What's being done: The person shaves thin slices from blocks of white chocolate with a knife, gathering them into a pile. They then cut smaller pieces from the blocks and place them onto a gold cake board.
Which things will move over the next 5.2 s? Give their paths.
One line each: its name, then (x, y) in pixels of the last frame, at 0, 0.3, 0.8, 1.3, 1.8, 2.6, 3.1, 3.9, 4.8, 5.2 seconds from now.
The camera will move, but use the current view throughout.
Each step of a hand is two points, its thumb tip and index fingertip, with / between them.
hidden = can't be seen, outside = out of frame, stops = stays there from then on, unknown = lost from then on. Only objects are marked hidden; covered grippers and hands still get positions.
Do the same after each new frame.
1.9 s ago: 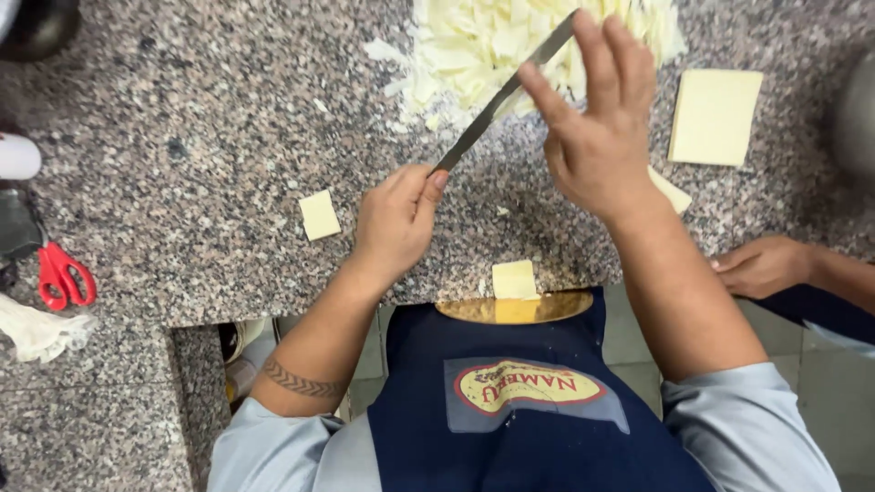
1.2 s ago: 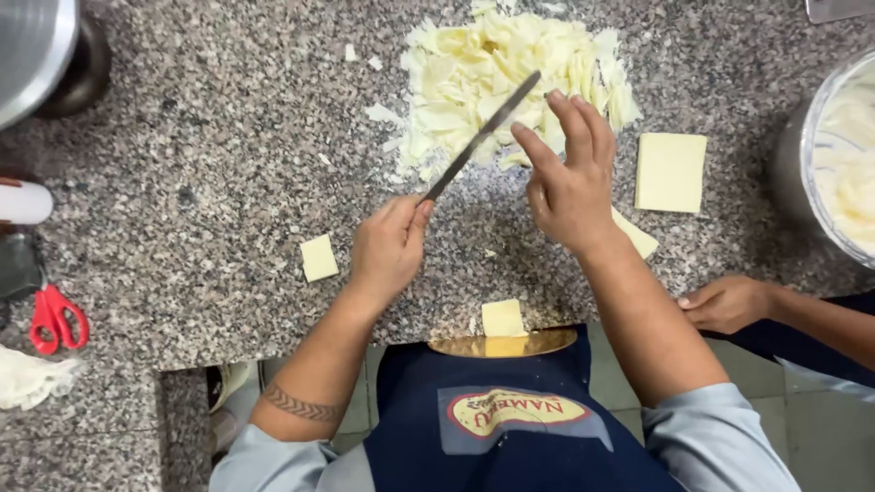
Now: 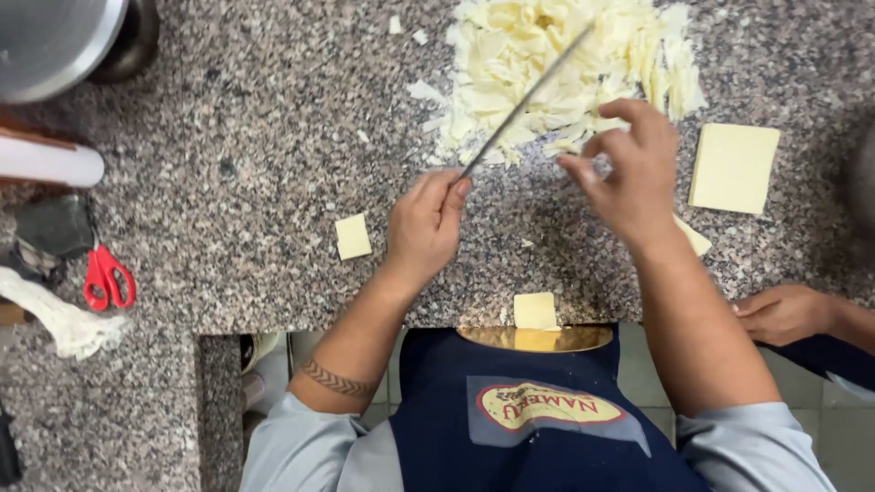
long metal palette knife: (522, 104) (537, 142) (293, 198) (346, 160) (369, 155) (555, 194) (544, 179) (523, 245) (262, 176) (458, 237)
small square white chocolate piece: (535, 310) (535, 310) (535, 310) (535, 299) (543, 273) hidden hidden hidden hidden (269, 211)
small rectangular white chocolate piece: (353, 236) (353, 236) (353, 236) (361, 219) (413, 210) (506, 194) (480, 217) (444, 249) (281, 212) (286, 224)
left hand: (460, 183)/(457, 168) (458, 196)/(455, 155) (320, 239)/(310, 245) (367, 220)/(330, 224) (372, 214)/(338, 205) (502, 235)/(493, 199) (497, 230)/(486, 188) (448, 278)/(446, 261) (276, 208)/(249, 200) (394, 250)/(394, 244)
right hand: (567, 158)/(587, 152) (596, 156)/(585, 103) (557, 272)/(558, 250) (545, 293)/(543, 279) (553, 267)/(554, 259) (521, 207)/(510, 207) (515, 204)/(502, 198) (526, 230)/(519, 224) (685, 224)/(678, 216) (686, 232)/(691, 214)

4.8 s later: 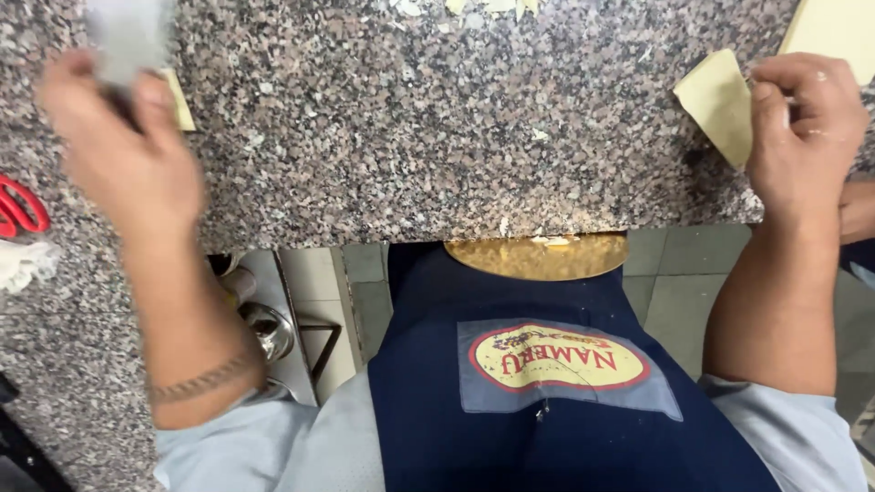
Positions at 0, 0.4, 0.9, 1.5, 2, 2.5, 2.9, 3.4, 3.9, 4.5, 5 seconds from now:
long metal palette knife: (130, 41) (443, 131) (478, 228) (465, 227) (457, 223) (538, 96) (546, 63) (568, 92) (595, 107) (572, 200) (563, 47)
small rectangular white chocolate piece: (178, 101) (190, 124) stops
left hand: (170, 96)/(121, 85) (355, 152)/(354, 145) (378, 220)/(404, 204) (375, 210)/(400, 202) (376, 223)/(391, 210) (454, 144)/(476, 119) (449, 137)/(456, 122) (486, 158)/(493, 138) (498, 161)/(505, 143) (483, 203)/(501, 187) (471, 84)/(492, 63)
right hand: (767, 104)/(760, 92) (762, 115)/(776, 86) (726, 115)/(733, 103) (745, 119)/(746, 119) (749, 118)/(747, 126) (766, 99)/(757, 120) outside outside outside outside outside

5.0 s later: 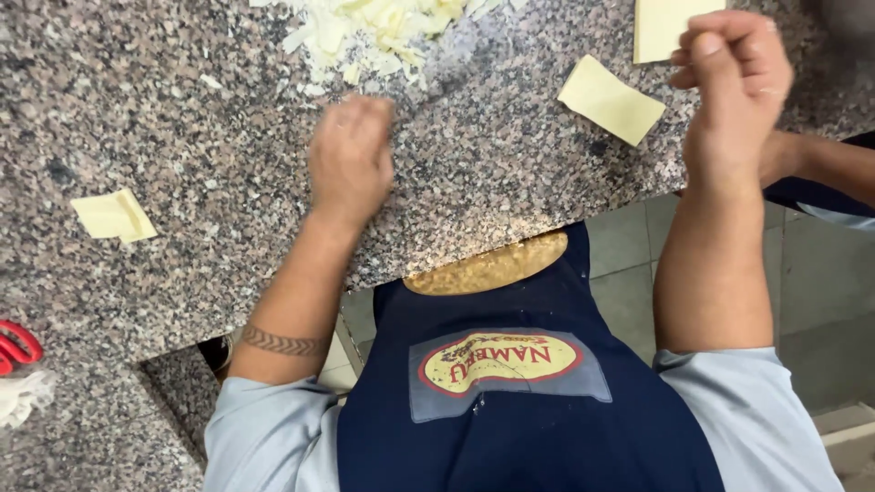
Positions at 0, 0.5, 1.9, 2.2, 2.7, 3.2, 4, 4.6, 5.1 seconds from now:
long metal palette knife: (444, 85) (450, 78) (400, 64) (405, 64) (429, 63) (436, 68) (438, 56) (411, 34) (361, 84)
left hand: (376, 133)/(387, 111) (377, 143)/(381, 118) (355, 146)/(357, 118) (357, 146)/(359, 119) (373, 144)/(377, 120) (379, 146)/(385, 122) (377, 143)/(382, 115) (359, 133)/(350, 108) (337, 165)/(336, 151)
right hand: (713, 38)/(704, 35) (536, 112)/(501, 74) (526, 63)/(477, 16) (547, 64)/outside (535, 80)/(493, 23) (537, 78)/(484, 32) (503, 117)/(502, 103) outside outside

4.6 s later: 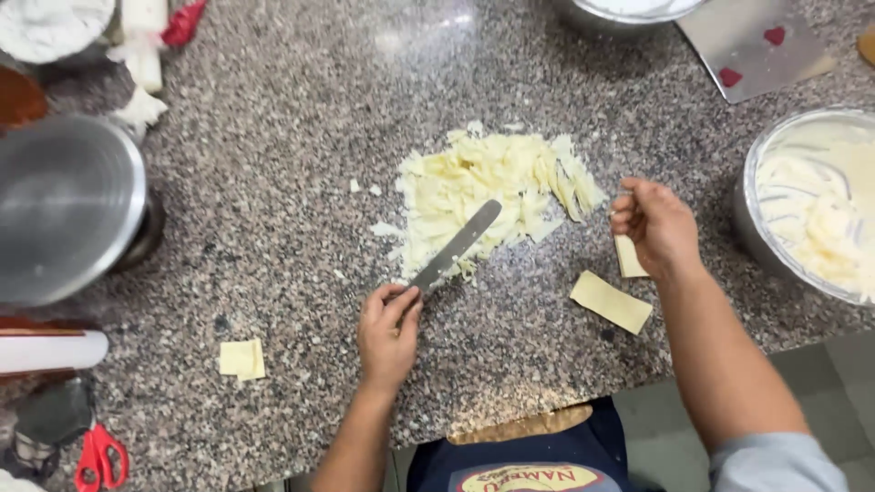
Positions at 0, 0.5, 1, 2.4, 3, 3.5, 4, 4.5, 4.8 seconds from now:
long metal palette knife: (454, 249) (419, 277) (439, 279) (492, 409) (513, 356) (488, 329) (483, 368) (482, 382) (483, 398)
long white chocolate strip: (611, 302) (611, 302) (580, 305) (492, 399) (497, 391) (489, 394) stops
left hand: (417, 305)/(413, 290) (398, 328)/(397, 319) (409, 338)/(410, 326) (437, 416)/(431, 411) (469, 413)/(464, 428) (440, 381)/(434, 383) (428, 391)/(417, 386) (434, 403)/(413, 411) (438, 409)/(417, 416)
right hand: (639, 186)/(623, 185) (635, 148)/(637, 136) (569, 325)/(568, 277) (555, 402)/(559, 403) (509, 375)/(502, 353) (495, 375)/(484, 355) (531, 366)/(525, 330) (542, 378)/(540, 375) (540, 395)/(542, 393)

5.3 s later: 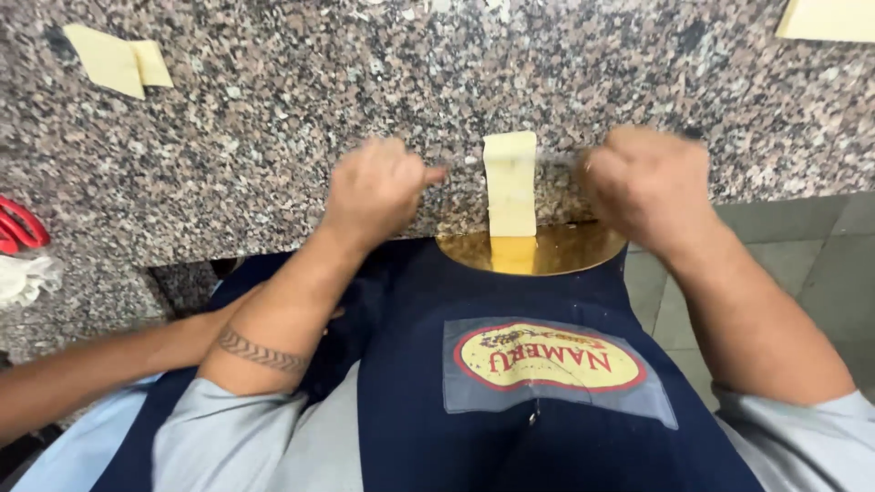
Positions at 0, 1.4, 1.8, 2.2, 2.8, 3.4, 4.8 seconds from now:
long metal palette knife: (509, 164) (506, 156) (506, 164) (517, 145) outside outside outside
left hand: (442, 176)/(404, 186) (439, 170)/(401, 180) (439, 172)/(403, 182) (445, 158)/(407, 159) outside outside outside
right hand: (586, 173)/(602, 181) (577, 164)/(596, 177) (586, 167)/(596, 176) (597, 140)/(595, 130) outside (598, 53)/(582, 26) outside

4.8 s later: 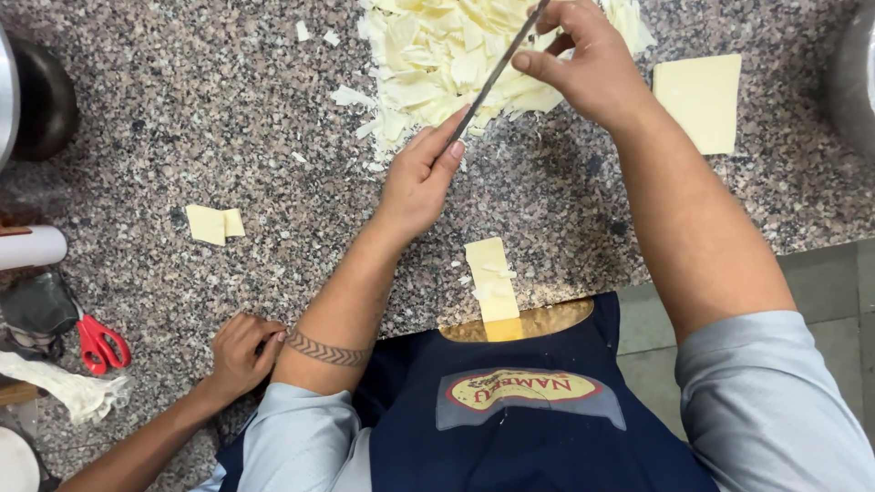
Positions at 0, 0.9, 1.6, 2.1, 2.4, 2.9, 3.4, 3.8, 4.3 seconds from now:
long metal palette knife: (492, 77) (415, 119) (437, 127) (508, 292) (504, 310) (483, 169) (506, 185) (499, 251) (482, 260)
long white chocolate strip: (492, 280) (515, 215) (597, 191) (664, 172) (708, 159) (541, 247) (500, 281) stops
left hand: (459, 149)/(464, 109) (409, 179)/(396, 143) (410, 206)/(405, 205) (443, 305)/(446, 292) (434, 316)/(439, 310) (435, 217)/(426, 206) (456, 242)/(464, 217) (450, 270)/(436, 262) (434, 280)/(409, 293)
right hand: (523, 61)/(533, 24) (529, 195)/(530, 180) unknown

